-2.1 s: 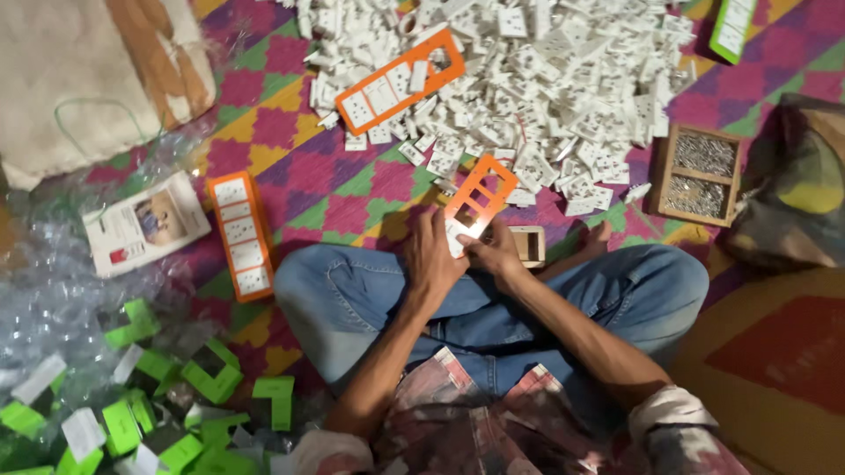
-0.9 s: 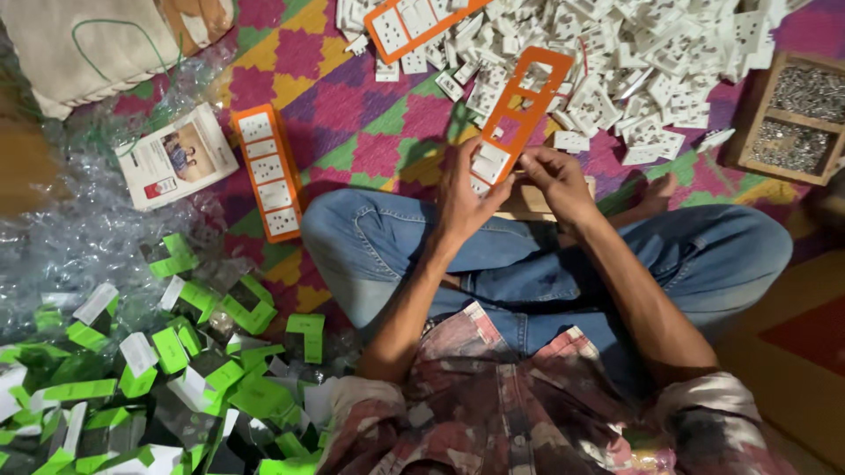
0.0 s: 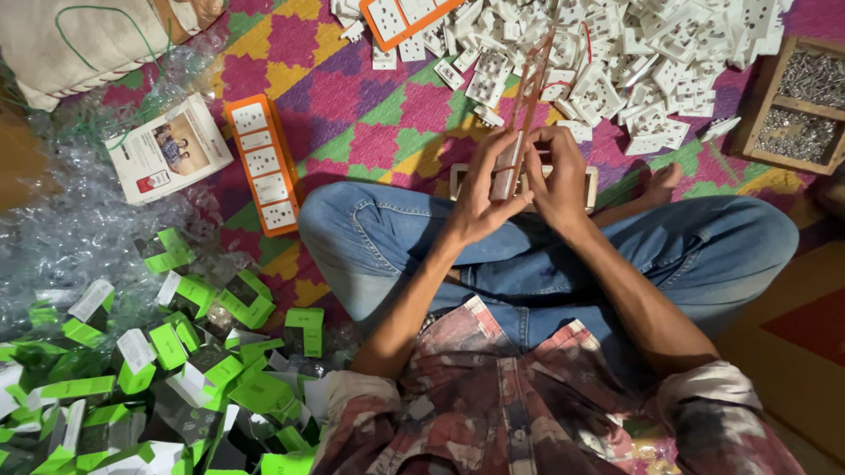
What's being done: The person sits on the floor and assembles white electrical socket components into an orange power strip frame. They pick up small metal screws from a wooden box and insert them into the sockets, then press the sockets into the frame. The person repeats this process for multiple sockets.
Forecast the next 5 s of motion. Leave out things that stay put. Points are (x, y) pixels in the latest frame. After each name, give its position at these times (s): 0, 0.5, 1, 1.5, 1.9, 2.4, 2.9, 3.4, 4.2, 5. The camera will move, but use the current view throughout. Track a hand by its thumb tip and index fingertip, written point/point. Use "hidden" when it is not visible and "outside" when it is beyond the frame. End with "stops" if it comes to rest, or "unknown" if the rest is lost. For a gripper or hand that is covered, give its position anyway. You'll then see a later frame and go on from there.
orange power strip frame: (524, 119) (526, 123) (525, 133) (521, 142) (520, 149) (516, 148) stops
left hand: (531, 195)/(512, 132) (513, 173)/(509, 136) (463, 156)/(487, 142) (466, 153)/(501, 136) (472, 157)/(498, 143) (475, 159)/(487, 139) (474, 160)/(484, 142) (478, 159)/(485, 146) (479, 159)/(489, 144) (479, 156)/(490, 139)
right hand: (527, 146)/(534, 139) (527, 141)/(534, 136) (527, 144)/(532, 134) (520, 154)/(527, 138) (515, 157)/(526, 142) outside (783, 123)/(804, 114) (775, 129)/(796, 120) (763, 125)/(786, 120) (770, 115)/(801, 112)

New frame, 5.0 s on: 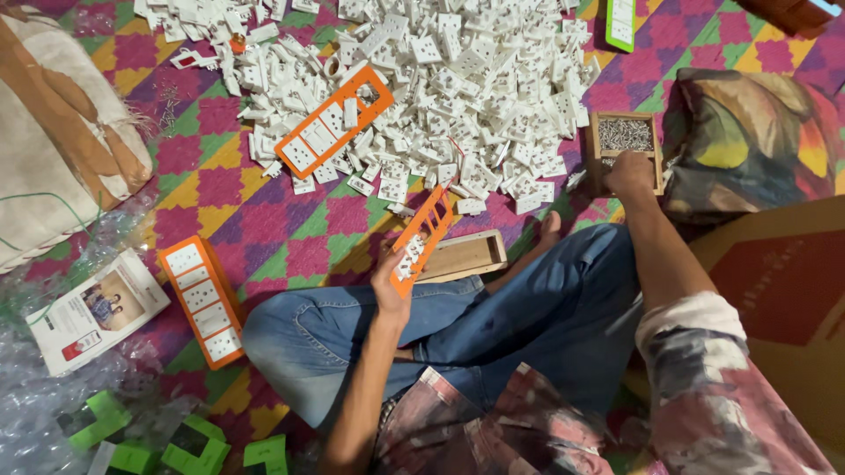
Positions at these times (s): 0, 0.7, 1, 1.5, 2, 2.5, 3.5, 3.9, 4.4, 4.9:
orange power strip frame: (422, 237) (423, 237) (435, 237) (441, 236) (443, 237) (443, 238) (435, 234) (437, 240) (447, 249) (434, 240)
left hand: (396, 251)/(403, 236) (395, 248)/(406, 235) (407, 252)/(416, 235) (422, 258)/(425, 239) (423, 258)/(428, 239) (426, 260)/(428, 243) (413, 257)/(418, 238) (419, 264)/(423, 242) (418, 262)/(435, 235) (371, 245)/(417, 227)
right hand: (601, 175)/(619, 170) (505, 189)/(498, 180) (442, 247)/(439, 243) (441, 243)/(441, 237) (453, 239)/(450, 233) (445, 239)/(444, 233) (438, 235)/(442, 229) (436, 232)/(445, 225) (453, 217)/(459, 207) (431, 248)/(423, 232)

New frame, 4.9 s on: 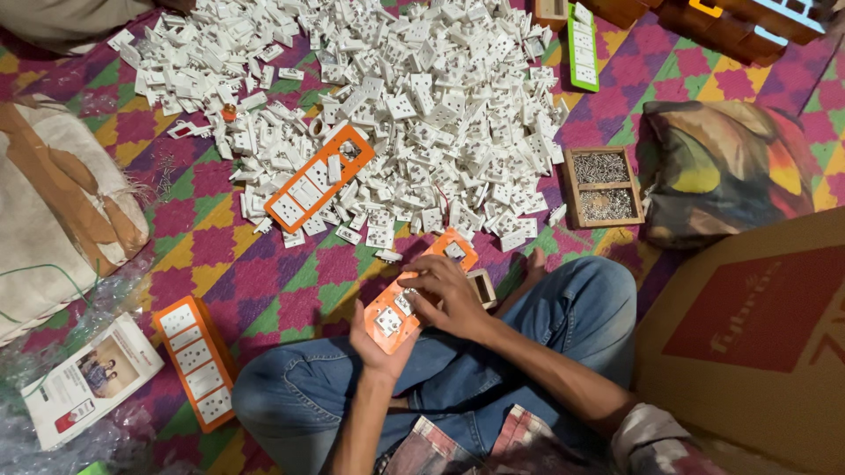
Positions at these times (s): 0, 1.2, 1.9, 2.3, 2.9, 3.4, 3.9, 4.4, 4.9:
left hand: (355, 300)/(400, 279) (340, 305)/(395, 278) stops

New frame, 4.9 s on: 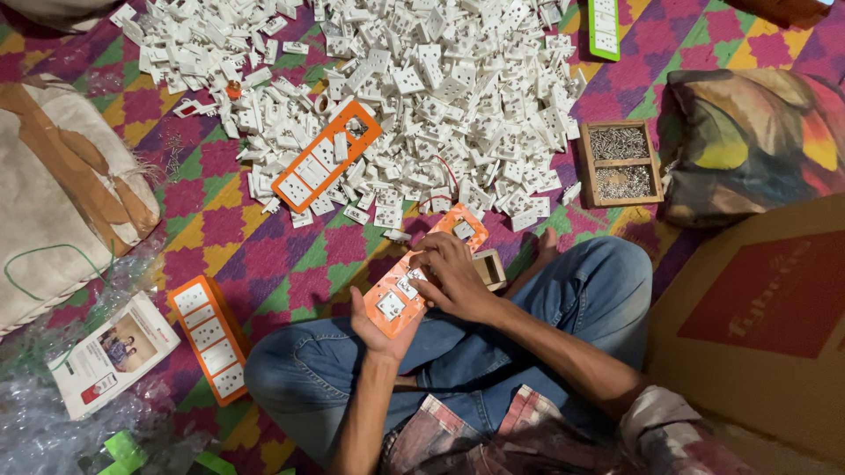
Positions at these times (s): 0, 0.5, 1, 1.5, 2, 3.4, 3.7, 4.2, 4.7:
orange power strip frame: (422, 270) (422, 271) (424, 273) (427, 270) (426, 261) (442, 237) (438, 247) (429, 251) (428, 250)
left hand: (348, 288)/(401, 260) (345, 289)/(411, 254) (349, 288)/(406, 261) (357, 287)/(409, 262) (354, 297)/(403, 269) (428, 291)/(391, 265) (417, 284)/(398, 288) (409, 276)/(395, 283) (417, 278)/(384, 268)
right hand: (412, 284)/(414, 263) (413, 285)/(413, 264) (412, 288)/(415, 268) (418, 282)/(421, 258) (459, 245)/(460, 243) (449, 262)/(446, 254) (443, 274)/(440, 265) (438, 274)/(434, 263) (434, 268)/(430, 256)

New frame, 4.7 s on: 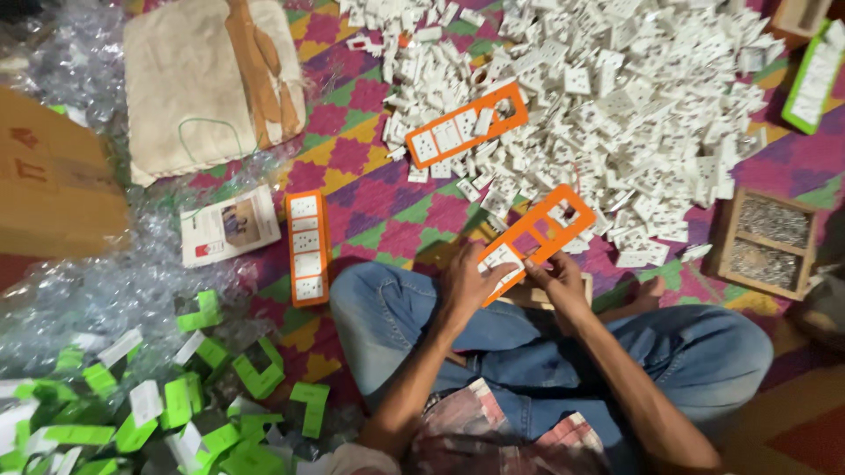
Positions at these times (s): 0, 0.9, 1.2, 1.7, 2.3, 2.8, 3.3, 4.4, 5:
orange power strip frame: (531, 243) (532, 238) (525, 244) (479, 241) (501, 260) (514, 263) (503, 257) (518, 266) (524, 282)
white socket module: hidden hidden hidden (573, 252) (565, 257) (564, 266) (562, 249) (514, 267) (525, 284)
left hand: (513, 265)/(483, 243) (513, 265)/(492, 242) (515, 289)/(491, 239) (502, 289)/(477, 257) (510, 296)/(491, 266) (513, 300)/(496, 265) (508, 294)/(487, 262) (519, 297)/(501, 262) (515, 296)/(506, 283)
right hand: (528, 262)/(528, 250) (523, 263)/(522, 251) (513, 280)/(512, 263) (610, 239)/(614, 225) (574, 271)/(566, 253) (563, 284)/(559, 253) (558, 261)/(565, 240) (515, 275)/(540, 263) (562, 236)/(582, 219)

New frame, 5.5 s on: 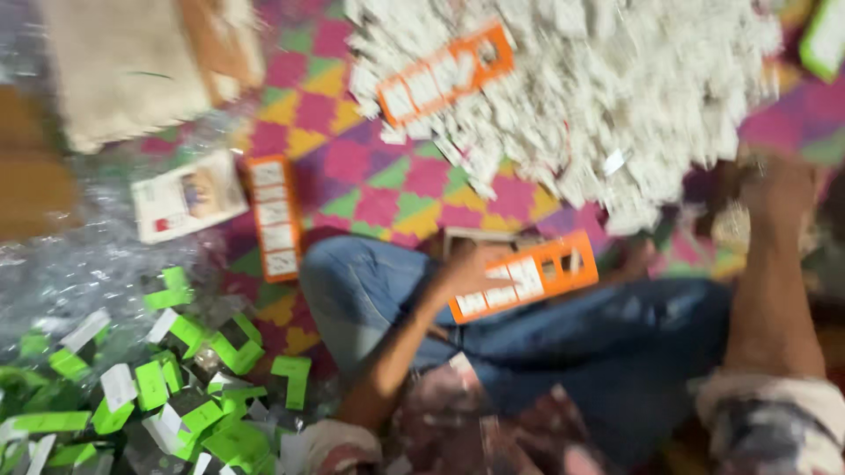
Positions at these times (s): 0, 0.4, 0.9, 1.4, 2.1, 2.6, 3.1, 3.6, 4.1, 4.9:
orange power strip frame: (523, 278) (528, 280) (525, 275) (526, 281) (532, 272) (521, 273) (521, 255) (523, 261) (526, 259) (530, 257)
white socket module: (524, 278) (532, 281) (528, 275) (529, 280) (538, 273) (529, 271) (530, 252) (524, 258) stops
left hand: (515, 282)/(512, 250) (523, 289)/(516, 263) (520, 286)/(512, 261) (519, 288)/(516, 261) (533, 278)/(525, 254) (526, 276)/(519, 251) (525, 260)/(512, 238) (522, 266)/(510, 250) (523, 265)/(515, 241) (528, 271)/(516, 259)
right hand: (755, 165)/(767, 143) (747, 165)/(766, 147) (790, 149)/(789, 138) (751, 129)/(764, 123) (660, 149)/(664, 138) (644, 156)/(641, 144) (597, 196)/(596, 190) (554, 239)/(558, 230) (534, 256)/(532, 241) (542, 259)/(547, 230)

